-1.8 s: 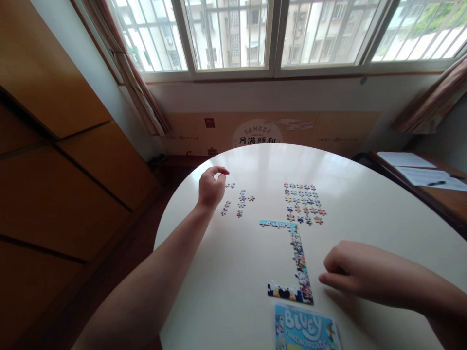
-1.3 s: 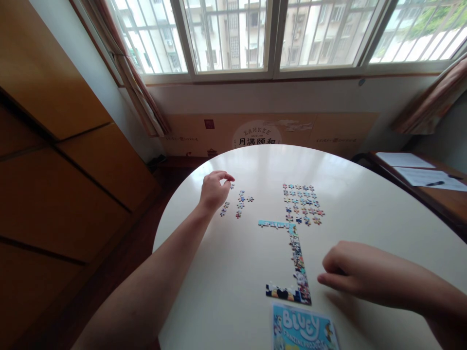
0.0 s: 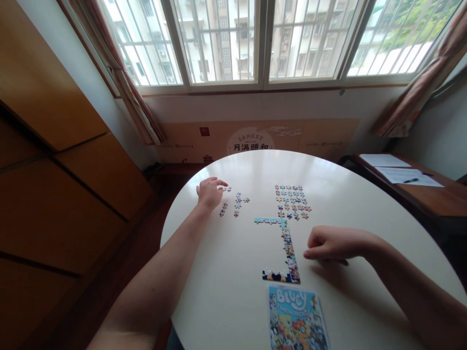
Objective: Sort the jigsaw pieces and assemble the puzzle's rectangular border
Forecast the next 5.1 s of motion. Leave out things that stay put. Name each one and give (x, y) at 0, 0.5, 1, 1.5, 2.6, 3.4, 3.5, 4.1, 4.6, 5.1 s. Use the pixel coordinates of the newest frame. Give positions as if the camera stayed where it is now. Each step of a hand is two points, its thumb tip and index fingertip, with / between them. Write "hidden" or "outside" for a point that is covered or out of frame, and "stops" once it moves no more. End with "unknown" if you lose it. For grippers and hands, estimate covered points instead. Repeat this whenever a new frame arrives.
dark blue and white corner jigsaw piece: (229, 189) (229, 189) (229, 189) (229, 189) (229, 189) (245, 190) (246, 195) (255, 228) (264, 267) (264, 269)
left hand: (221, 189)/(227, 187) (219, 189)/(224, 184) (216, 187)/(220, 180) (204, 184)/(209, 179) (229, 191)/(231, 191) (246, 193)/(248, 188) (253, 200)/(254, 196) (262, 244)/(267, 247) (259, 266)/(268, 271) (261, 270)/(264, 268)
right hand: (303, 260)/(331, 263) (308, 251)/(335, 254) (311, 249)/(339, 252) (303, 252)/(332, 259) (299, 252)/(327, 259) (306, 244)/(315, 249) (302, 243)/(301, 243) (290, 270)/(278, 273) (290, 279)/(276, 281) (288, 281)/(274, 281)

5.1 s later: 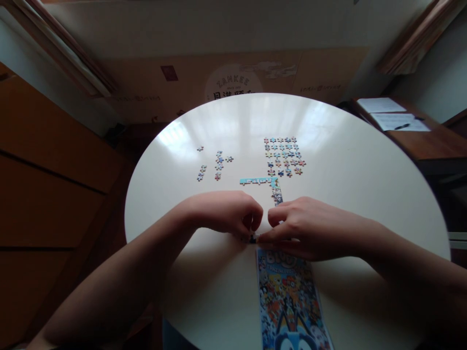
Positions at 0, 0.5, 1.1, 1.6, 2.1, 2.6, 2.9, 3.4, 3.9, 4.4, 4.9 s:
left hand: (245, 238)/(248, 235) (247, 238)/(247, 234) (238, 233)/(233, 231) (246, 237)/(234, 234) (241, 163)/(218, 176) (179, 124)/(182, 135) (191, 134)/(192, 138) (206, 155)/(209, 154) (216, 160)/(220, 160) (215, 161)/(218, 162) (214, 162)/(213, 162)
right hand: (275, 245)/(259, 247) (276, 245)/(260, 248) (278, 248)/(261, 247) (280, 248)/(265, 248) (278, 231)/(268, 231) (288, 207)/(289, 215) (287, 211)/(310, 222) (285, 213)/(307, 223) (282, 212)/(305, 224) (280, 213)/(303, 222) (276, 214)/(299, 222)

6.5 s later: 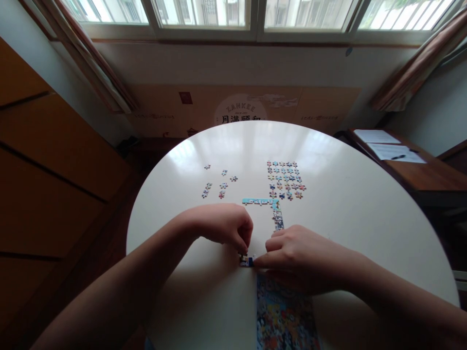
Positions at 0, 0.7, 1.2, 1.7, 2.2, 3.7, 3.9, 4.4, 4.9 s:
left hand: (243, 254)/(246, 253) (244, 253)/(247, 253) (243, 255)/(244, 247) (244, 255)/(248, 255) (244, 252)/(241, 247) (206, 149)/(195, 162) (213, 163)/(207, 169) (206, 169)/(211, 166) (196, 186)/(196, 188)
right hand: (270, 272)/(257, 272) (272, 273)/(257, 272) (272, 271)/(257, 271) (270, 266)/(260, 271) (271, 264)/(259, 270) (286, 246)/(311, 252) (288, 246)/(313, 256) (285, 245)/(308, 252) (284, 246)/(306, 255)

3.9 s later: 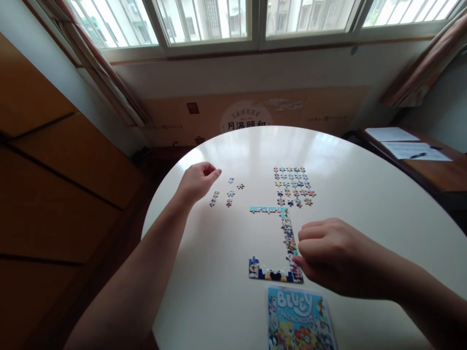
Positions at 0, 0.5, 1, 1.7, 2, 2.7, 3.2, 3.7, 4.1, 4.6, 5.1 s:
light blue patterned edge jigsaw piece: (231, 180) (231, 180) (231, 180) (231, 180) (231, 180) (228, 180) (222, 185) (276, 209) (276, 214) (280, 217) (219, 178)
left hand: (221, 172)/(215, 178) (214, 177)/(219, 174) (204, 195)/(205, 196) (202, 191)/(205, 189) (210, 182)/(214, 180) (228, 183)/(231, 180) (223, 185)/(223, 185) (276, 209)/(274, 206) (280, 217)/(278, 212) (277, 221)/(279, 217) (218, 177)/(220, 176)
right hand: (299, 258)/(327, 270) (296, 256)/(321, 265) (295, 258)/(319, 269) (291, 257)/(316, 268) (291, 258)/(317, 266) (292, 261)/(319, 268) (292, 264)/(321, 271) (290, 224)/(288, 219) (290, 223)/(285, 222) (289, 226)/(287, 225) (291, 226)/(287, 227)

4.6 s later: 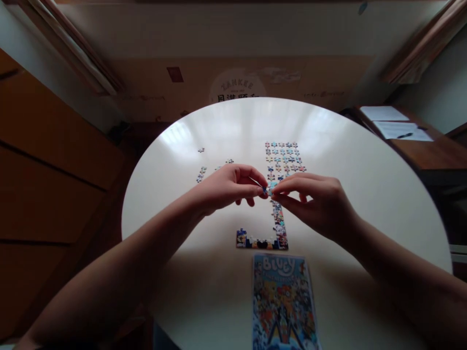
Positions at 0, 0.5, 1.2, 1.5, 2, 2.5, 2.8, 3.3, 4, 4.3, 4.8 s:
light blue patterned edge jigsaw piece: (266, 192) (203, 154) (208, 164) stops
left hand: (264, 196)/(266, 192) (202, 153)/(205, 152) (200, 152)/(201, 154) (196, 146)/(197, 149) (205, 157)/(208, 158) (216, 169)/(218, 168) (216, 169)/(218, 169) (214, 165)/(215, 168) (177, 144)/(182, 138) (186, 154)/(190, 149) (195, 161)/(198, 163)
right hand: (276, 200)/(274, 199) (278, 201)/(274, 202) (276, 208)/(269, 210) (278, 205)/(272, 209) (280, 199)/(275, 200) (281, 196)/(277, 197) (282, 195)/(278, 198) (281, 196)/(277, 197) (278, 201)/(274, 202) stops

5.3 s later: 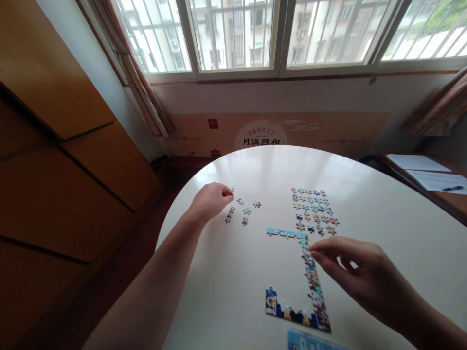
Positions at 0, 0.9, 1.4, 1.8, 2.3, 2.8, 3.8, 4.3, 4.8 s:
light blue patterned edge jigsaw piece: (240, 201) (240, 201) (240, 201) (241, 201) (240, 202) (255, 209) (272, 234) stops
left hand: (231, 199)/(233, 201) (222, 209)/(224, 210) (228, 200)/(230, 199) (236, 199)/(241, 200) (239, 201)/(240, 202) (253, 212)/(253, 213) (270, 231)/(268, 231) stops
right hand: (315, 258)/(310, 258) (315, 259)/(311, 261) (315, 266)/(309, 268) (315, 275)/(310, 280) (314, 264)/(307, 266) (308, 249)/(304, 251) (287, 254)/(283, 235) stops

